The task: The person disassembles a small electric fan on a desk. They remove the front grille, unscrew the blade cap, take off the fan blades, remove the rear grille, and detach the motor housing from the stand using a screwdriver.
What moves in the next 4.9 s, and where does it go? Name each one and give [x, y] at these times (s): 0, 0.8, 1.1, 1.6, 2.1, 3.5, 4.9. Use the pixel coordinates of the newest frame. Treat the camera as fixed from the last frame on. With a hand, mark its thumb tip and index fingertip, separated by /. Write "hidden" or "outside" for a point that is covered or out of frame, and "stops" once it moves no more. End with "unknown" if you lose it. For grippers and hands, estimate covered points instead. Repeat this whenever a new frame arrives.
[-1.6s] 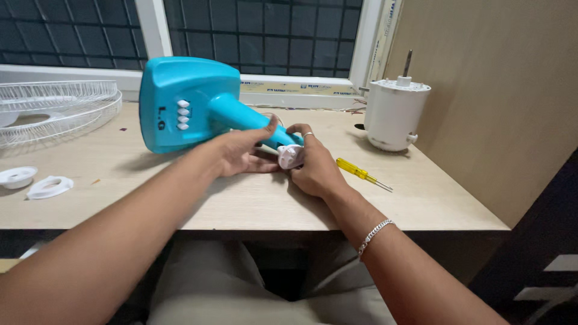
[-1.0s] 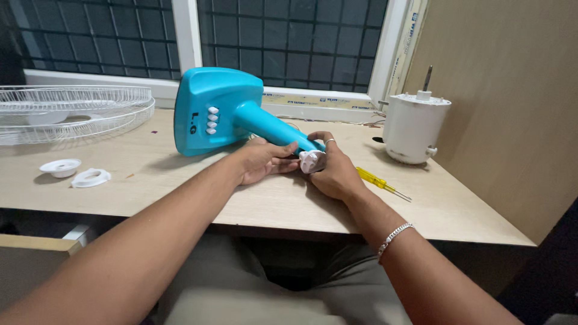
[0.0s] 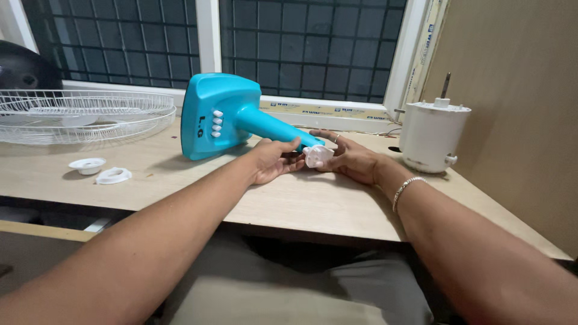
teal fan stand with white neck joint: [244, 119] [252, 112] [247, 112] [239, 112] [239, 107] [266, 82] [344, 116]
yellow screwdriver: hidden hidden hidden hidden hidden [375, 183] [345, 146]
left hand: [298, 139]/[301, 143] [307, 135]/[302, 139] [306, 131]/[301, 137] [304, 132]/[298, 136] [303, 131]/[296, 136] [305, 140]/[296, 127] [307, 148]/[309, 131]
right hand: [319, 167]/[309, 134] [320, 163]/[319, 135] [330, 139]/[327, 131] [319, 140]/[321, 134] [321, 141]/[319, 135] [371, 190]/[377, 182] [325, 123]/[333, 141]

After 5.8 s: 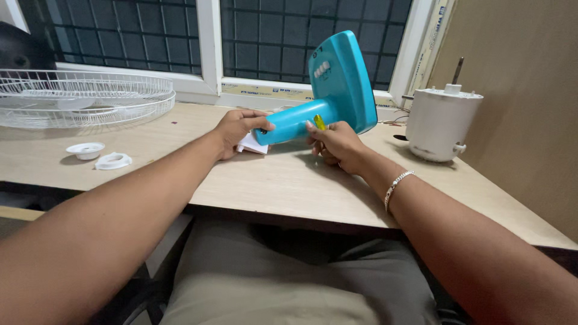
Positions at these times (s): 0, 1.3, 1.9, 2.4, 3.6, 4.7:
teal fan stand with white neck joint: [325, 105] [305, 110] [300, 105] [304, 101] [301, 108] [301, 108]
yellow screwdriver: [321, 126] [322, 99] [312, 96] [297, 102] [288, 103] [294, 103]
left hand: [272, 129]/[274, 120] [279, 122]/[278, 139] [278, 129]/[280, 134] [283, 134]/[283, 134] [288, 120]/[295, 122] [287, 114]/[291, 104]
right hand: [309, 124]/[312, 144] [321, 78]/[325, 82] [303, 86]/[318, 81] [284, 101]/[299, 84] [284, 99]/[290, 76] [290, 97]/[297, 68]

